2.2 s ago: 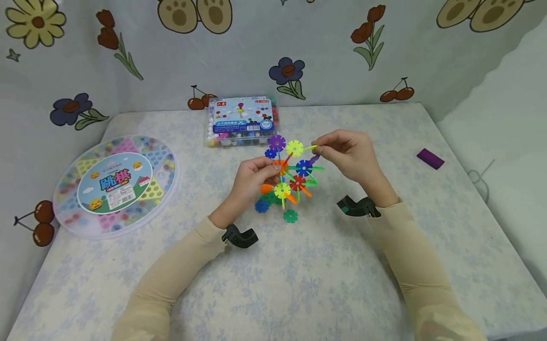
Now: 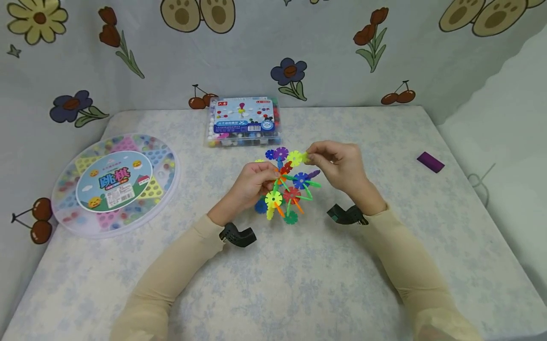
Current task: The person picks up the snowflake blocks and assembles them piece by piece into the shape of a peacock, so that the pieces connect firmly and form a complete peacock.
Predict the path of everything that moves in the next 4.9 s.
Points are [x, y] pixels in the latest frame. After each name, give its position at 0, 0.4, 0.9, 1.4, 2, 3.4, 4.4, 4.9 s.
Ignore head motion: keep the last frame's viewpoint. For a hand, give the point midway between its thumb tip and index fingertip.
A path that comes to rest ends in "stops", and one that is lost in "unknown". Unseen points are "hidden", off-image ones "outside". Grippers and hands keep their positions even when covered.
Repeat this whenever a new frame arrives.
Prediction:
yellow snowflake block: [305, 157] [309, 157] [312, 151] [308, 151] [305, 152] [318, 159] [318, 163] [321, 158]
left hand: [280, 176] [281, 175] [281, 173] [278, 173] [275, 172] [286, 173] [288, 181] [291, 179]
right hand: [311, 156] [314, 154] [320, 149] [315, 153] [313, 152] [322, 152] [318, 158] [325, 149]

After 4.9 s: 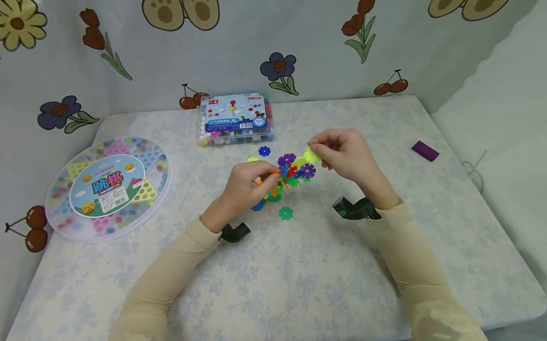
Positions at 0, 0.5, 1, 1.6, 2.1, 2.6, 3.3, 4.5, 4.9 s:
multicolored snowflake block assembly: [286, 174] [286, 173] [287, 173] [287, 172] [289, 172] [287, 171] [285, 170] [276, 158] [273, 155]
left hand: [282, 177] [279, 177] [280, 178] [279, 178] [280, 179] [279, 176] [278, 174] [269, 161] [263, 156]
right hand: [314, 145] [313, 141] [311, 143] [308, 147] [308, 147] [313, 141] [316, 139] [317, 151] [284, 191]

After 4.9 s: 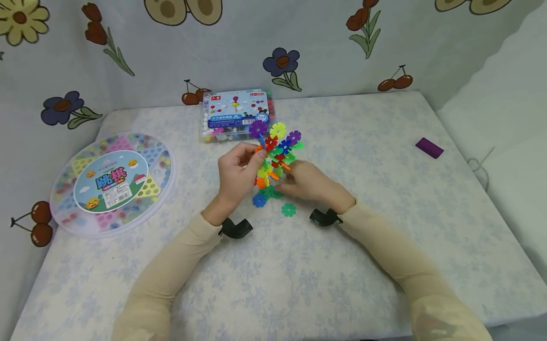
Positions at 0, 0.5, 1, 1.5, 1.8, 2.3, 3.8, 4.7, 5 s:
multicolored snowflake block assembly: [276, 152] [276, 153] [280, 159] [286, 165] [286, 167] [286, 164] [286, 165] [275, 148] [264, 137]
yellow snowflake block: [317, 159] [309, 175] [302, 190] stops
green snowflake block: [277, 192] [277, 193] [309, 149] [311, 143] [315, 146] [309, 153] [305, 145] [286, 121] [262, 107]
left hand: [267, 153] [267, 154] [270, 158] [280, 166] [282, 168] [281, 167] [281, 169] [267, 151] [257, 146]
right hand: [287, 188] [272, 195] [312, 151] [317, 138] [319, 141] [313, 147] [311, 139] [313, 146] [291, 214]

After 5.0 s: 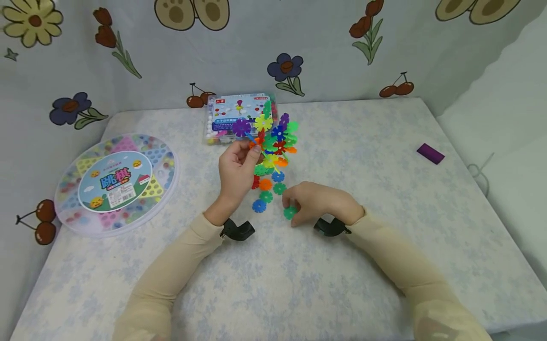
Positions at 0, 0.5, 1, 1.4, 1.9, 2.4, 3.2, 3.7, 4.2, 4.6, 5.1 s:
multicolored snowflake block assembly: [268, 139] [278, 151] [289, 161] [289, 162] [292, 168] [280, 153] [279, 151] [279, 153] [283, 163] [286, 168] [290, 174]
green snowflake block: [268, 109] [291, 126] [309, 149] [305, 147] [301, 144] [297, 141] [292, 132] [292, 134] hidden hidden hidden
green snowflake block: [290, 213] [296, 195] [317, 150] [313, 155] [313, 162] [302, 144] [299, 137] [299, 139] hidden hidden hidden
blue snowflake block: [259, 206] [259, 206] [259, 206] [259, 206] [259, 206] [259, 206] [264, 212] [273, 219] [305, 153] [304, 159] [306, 170]
left hand: [261, 148] [269, 153] [280, 165] [282, 167] [286, 171] [273, 156] [268, 153] [269, 156] [276, 166] [280, 168] [282, 169]
right hand: [293, 216] [304, 196] [313, 151] [313, 153] [312, 160] [302, 166] [268, 214] [274, 215] [314, 151] [310, 155] [309, 159]

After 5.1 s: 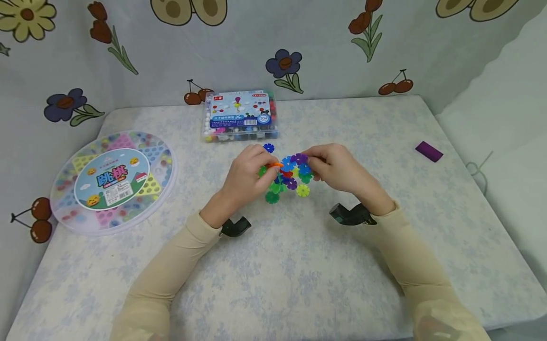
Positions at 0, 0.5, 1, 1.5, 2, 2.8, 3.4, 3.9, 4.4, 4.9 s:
multicolored snowflake block assembly: [288, 172] [281, 177] [278, 177] [278, 175] [268, 168] [279, 195] [276, 195] [274, 200] [271, 201] [270, 198]
yellow snowflake block: [303, 190] [303, 190] [303, 190] [303, 190] [301, 189] [302, 159] [299, 163] [297, 171] [290, 175] [292, 170]
green snowflake block: hidden [304, 163] [306, 156] [303, 152] [284, 139] [307, 176] [303, 178] [302, 186] stops
green snowflake block: hidden [310, 171] [310, 167] [309, 162] [291, 146] [311, 185] [307, 186] [305, 195] stops
blue snowflake block: [304, 169] [298, 158] [297, 153] [294, 150] [295, 159] [297, 173] [294, 173] [295, 180] [290, 182] [289, 180]
left hand: [281, 167] [278, 165] [276, 165] [273, 161] [262, 151] [285, 171] [281, 171] [282, 177] [281, 178] [285, 175]
right hand: [307, 157] [305, 150] [301, 161] [301, 156] [304, 192] [309, 161] [304, 165] [303, 176] [297, 177] [302, 173]

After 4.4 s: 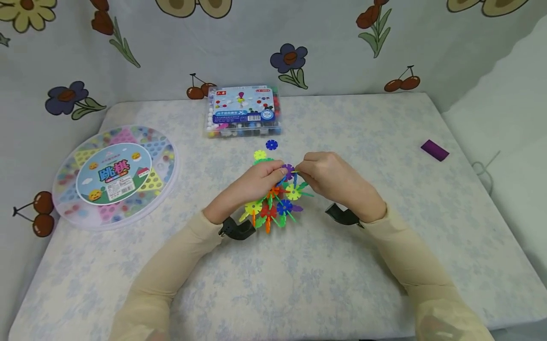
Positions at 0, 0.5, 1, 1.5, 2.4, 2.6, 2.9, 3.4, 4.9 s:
multicolored snowflake block assembly: [274, 199] [273, 196] [263, 175] [265, 180] [272, 192] [272, 192] [276, 186] [273, 194] [276, 158]
yellow snowflake block: [295, 173] [297, 168] [277, 141] [282, 147] [299, 169] [297, 168] [293, 154] [301, 168] [264, 125]
green snowflake block: [306, 183] [305, 182] [285, 152] [291, 159] [302, 182] [302, 182] [302, 165] [304, 183] [287, 130]
green snowflake block: [306, 194] [307, 193] [292, 161] [296, 167] [305, 192] [304, 192] [306, 175] [307, 194] hidden
blue snowflake block: [295, 180] [294, 178] [275, 151] [281, 157] [292, 177] [292, 177] [290, 163] [295, 176] hidden
green snowflake block: hidden hidden hidden hidden [294, 159] [292, 162] [288, 146] [298, 158] [253, 126]
left hand: [285, 176] [289, 173] [269, 143] [274, 154] [286, 171] [286, 171] [285, 158] [288, 172] [264, 141]
right hand: [302, 175] [306, 171] [298, 161] [290, 187] [301, 156] [299, 158] [300, 143] [306, 156] [300, 146]

